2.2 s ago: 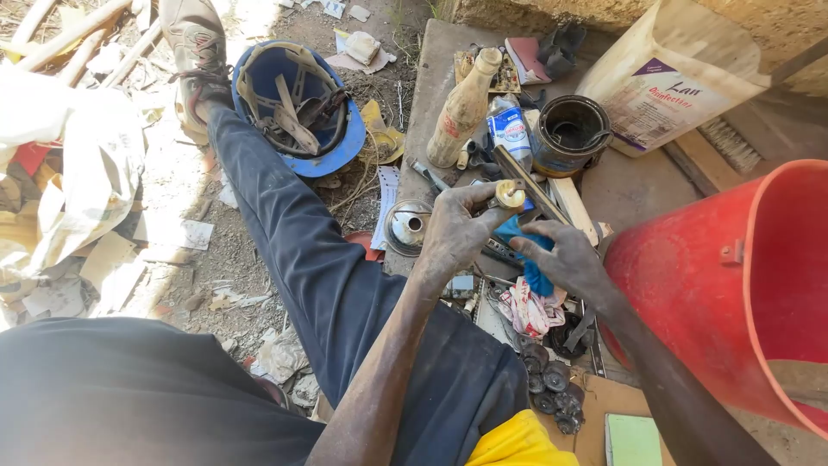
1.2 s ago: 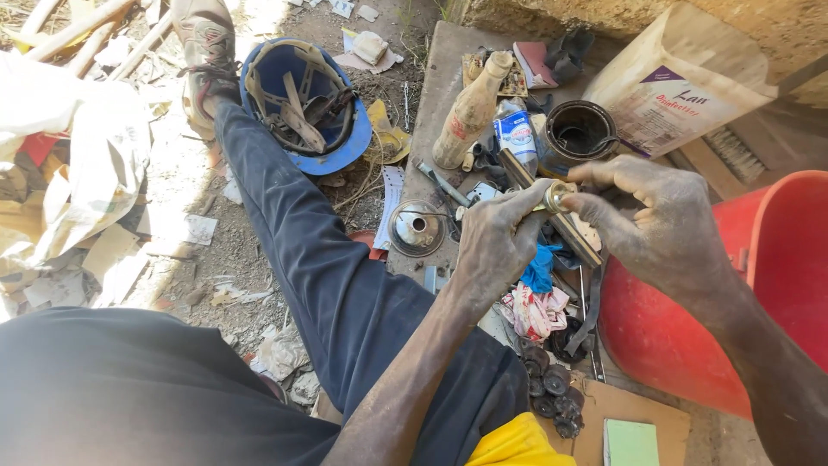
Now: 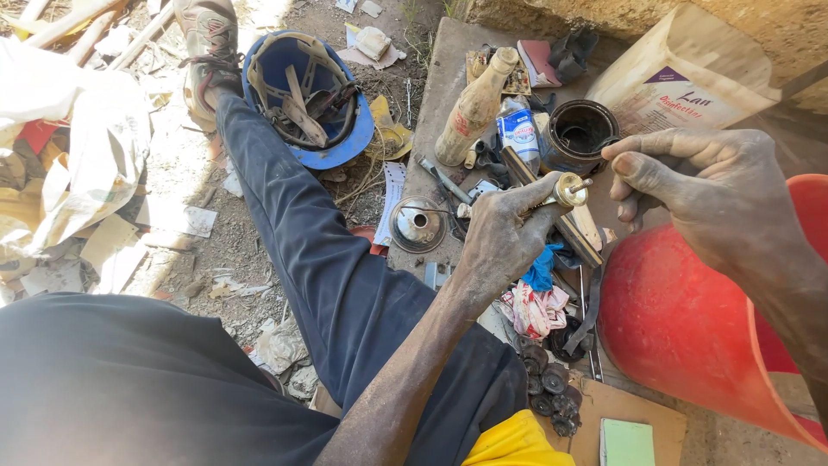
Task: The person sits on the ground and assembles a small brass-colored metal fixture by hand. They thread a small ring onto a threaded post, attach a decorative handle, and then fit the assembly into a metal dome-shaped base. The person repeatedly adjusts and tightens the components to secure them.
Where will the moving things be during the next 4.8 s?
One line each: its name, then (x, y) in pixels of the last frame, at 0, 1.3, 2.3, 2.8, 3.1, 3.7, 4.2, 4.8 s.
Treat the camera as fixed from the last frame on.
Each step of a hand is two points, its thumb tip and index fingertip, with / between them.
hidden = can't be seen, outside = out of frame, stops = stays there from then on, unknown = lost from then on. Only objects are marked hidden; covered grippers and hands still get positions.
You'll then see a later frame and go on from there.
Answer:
brass fixture with decorative handle: (569, 190) (553, 183) (547, 184) (546, 187) (546, 185) (544, 184) (540, 176) (536, 180)
left hand: (561, 211)/(570, 176) (542, 207)/(554, 170) (534, 207)/(547, 171) (535, 209)/(552, 174) (538, 208)/(550, 175) (537, 207)/(551, 168) (533, 202)/(543, 163) (528, 202)/(541, 167)
right hand: (623, 168)/(612, 155) (577, 189)/(565, 166) (561, 183)/(567, 175) (566, 191)/(549, 176) (564, 188)/(557, 174) (550, 178)/(556, 165) (554, 153)/(547, 156) (554, 177)/(550, 166)

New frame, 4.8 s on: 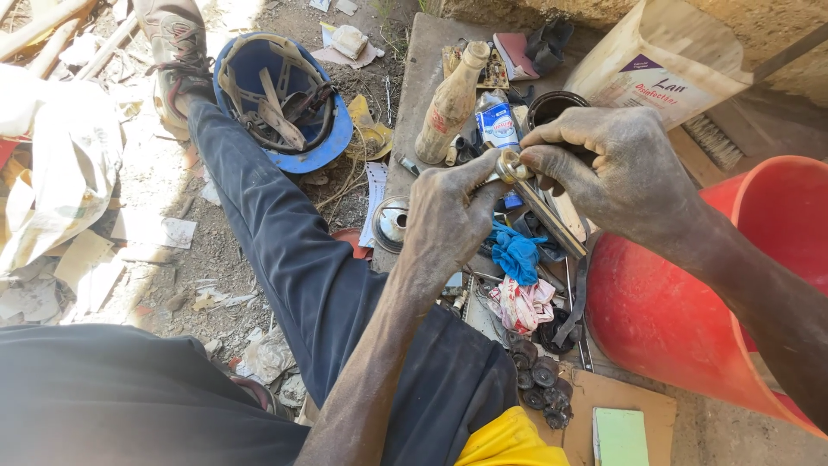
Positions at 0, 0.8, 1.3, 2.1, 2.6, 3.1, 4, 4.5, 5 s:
brass fixture with decorative handle: (510, 167) (532, 178) (535, 185) (534, 183) (534, 181) (536, 181) stops
left hand: (504, 189)/(515, 153) (523, 199)/(534, 175) (529, 201)/(540, 187) (519, 205)/(534, 171) (524, 205)/(535, 174) (522, 205)/(533, 171) (535, 202)/(547, 168) (536, 199)/(548, 174) (529, 202)/(542, 173)
right hand: (527, 162)/(523, 152) (547, 166)/(543, 160) (542, 184)/(548, 173) (543, 171)/(538, 171) (549, 187)/(540, 168) (542, 182)/(546, 169) (573, 177)/(555, 158) (574, 183)/(558, 158) (564, 184)/(554, 164)

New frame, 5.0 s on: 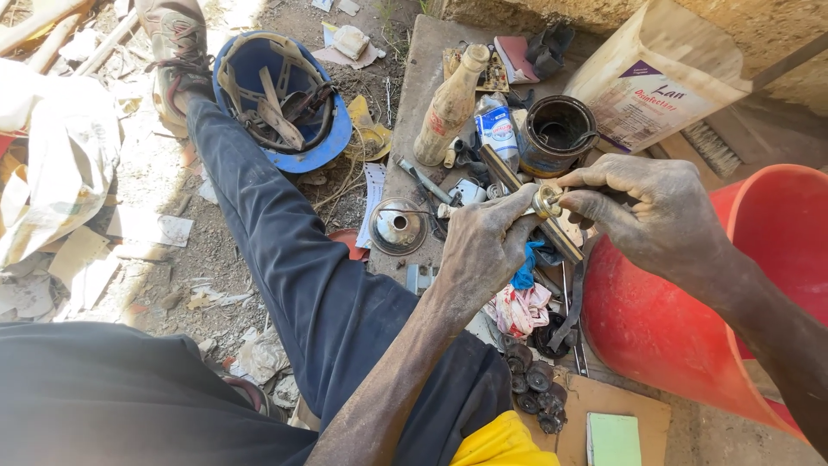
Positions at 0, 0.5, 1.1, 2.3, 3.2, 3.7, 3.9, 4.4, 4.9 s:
brass fixture with decorative handle: (547, 201) (541, 213) (548, 232) (523, 239) (518, 195) (543, 188) (560, 184) (537, 170) (520, 204)
blue hard hat: (282, 102) (282, 102) (282, 102) (282, 102) (282, 102) (348, 60) (349, 80) (359, 108) (361, 112)
left hand: (534, 221)/(548, 192) (529, 231)/(543, 207) (538, 249)/(547, 223) (505, 256)/(516, 218) (516, 210)/(495, 158) (330, 109)/(308, 108) (338, 130)/(330, 136) (344, 162)/(327, 148) (516, 221)/(517, 183)
right hand: (569, 205)/(560, 185) (558, 214)/(569, 207) (568, 238)/(562, 208) (538, 242)/(536, 228) (527, 206)/(525, 185) (568, 184)/(566, 169) (583, 185)/(585, 170) (542, 180)/(545, 156) (518, 216)/(520, 203)

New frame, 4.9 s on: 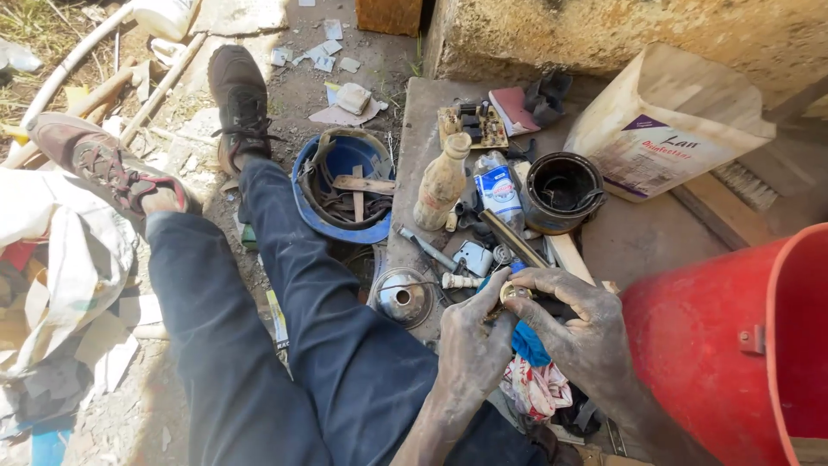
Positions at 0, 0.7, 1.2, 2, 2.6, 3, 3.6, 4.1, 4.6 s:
brass fixture with decorative handle: (512, 294) (499, 289) (499, 296) (535, 284) (533, 342) (540, 316) (601, 321) (557, 282) (551, 285)
left hand: (509, 314)/(508, 269) (502, 301)/(500, 276) (498, 293)/(502, 276) (541, 285)/(541, 251) (529, 355)/(530, 330) (528, 335)/(530, 302) (568, 332)/(575, 289) (532, 287)/(529, 252) (525, 291)/(537, 267)
right hand: (510, 310)/(512, 293) (506, 289)/(497, 281) (503, 292)/(500, 280) (550, 298)/(555, 263) (549, 343)/(533, 297) (529, 342)/(527, 287) (586, 355)/(597, 294) (548, 310)/(550, 259) (548, 313)/(554, 269)

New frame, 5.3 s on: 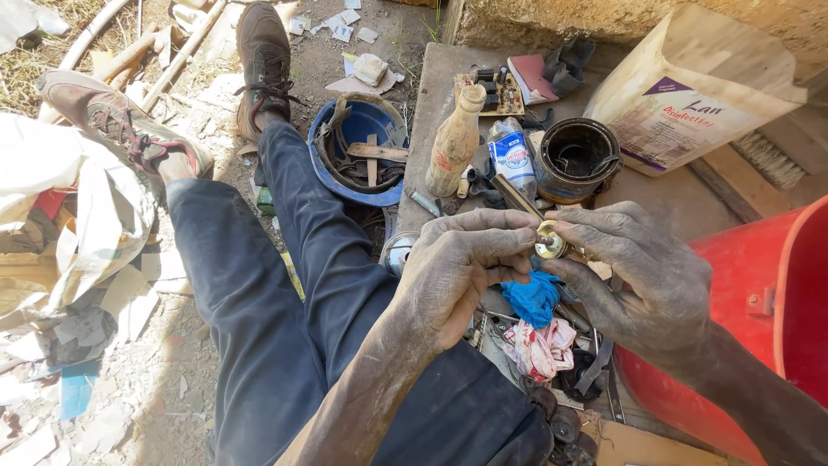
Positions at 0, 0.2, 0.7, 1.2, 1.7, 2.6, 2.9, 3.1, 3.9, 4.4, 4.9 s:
brass fixture with decorative handle: (554, 241) (557, 241) (581, 282) (560, 252) (564, 223) (560, 231) (567, 238) (562, 227) stops
left hand: (522, 232)/(534, 224) (524, 233)/(540, 219) (535, 250)/(552, 229) (537, 232)/(545, 221) (514, 203)/(521, 180) (519, 207)/(523, 185) (522, 212)/(528, 180) (506, 204)/(516, 185) (485, 204)/(481, 173) (502, 213)/(505, 186) (499, 216)/(502, 195)
right hand: (547, 270)/(563, 228) (550, 271)/(568, 224) (583, 252)/(552, 231) (556, 268)/(568, 219) (577, 238)/(572, 211) (557, 250)/(573, 221) (591, 232)/(558, 232) (574, 243)/(571, 212) (578, 236)/(557, 223) (560, 252)/(567, 217) (575, 256)/(571, 221)

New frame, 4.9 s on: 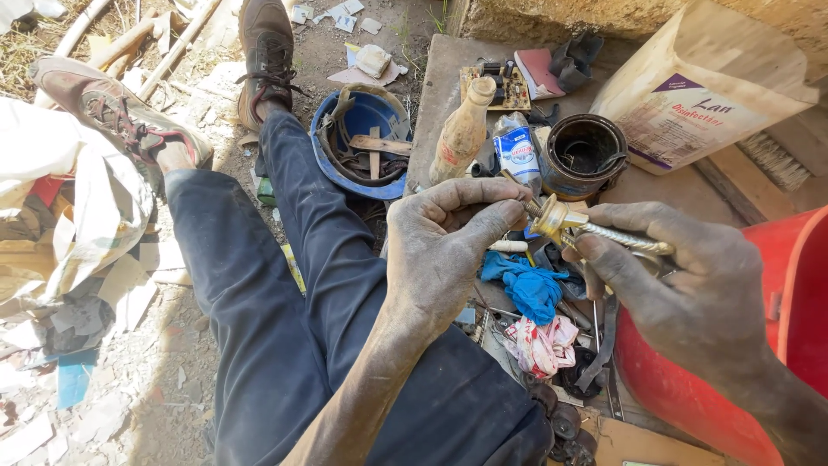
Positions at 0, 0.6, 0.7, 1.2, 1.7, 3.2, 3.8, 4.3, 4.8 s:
brass fixture with decorative handle: (572, 224) (575, 238) (573, 240) (559, 247) (558, 238) (544, 253) (544, 249) (526, 256) (532, 254)
left hand: (513, 212)/(516, 191) (514, 226)/(519, 207) (510, 229)/(516, 209) (506, 231)/(511, 208) (503, 219)/(511, 200) (495, 233)/(507, 204) (497, 221)/(506, 214) (485, 229)/(501, 241) (486, 228)/(499, 246)
right hand: (589, 255)/(585, 219) (591, 261)/(587, 235) (595, 247)/(573, 238) (590, 249)/(574, 249) (559, 261)/(575, 230) (571, 246)/(547, 252) (559, 270)/(547, 248) (541, 274)/(536, 252) (545, 286)/(538, 258)

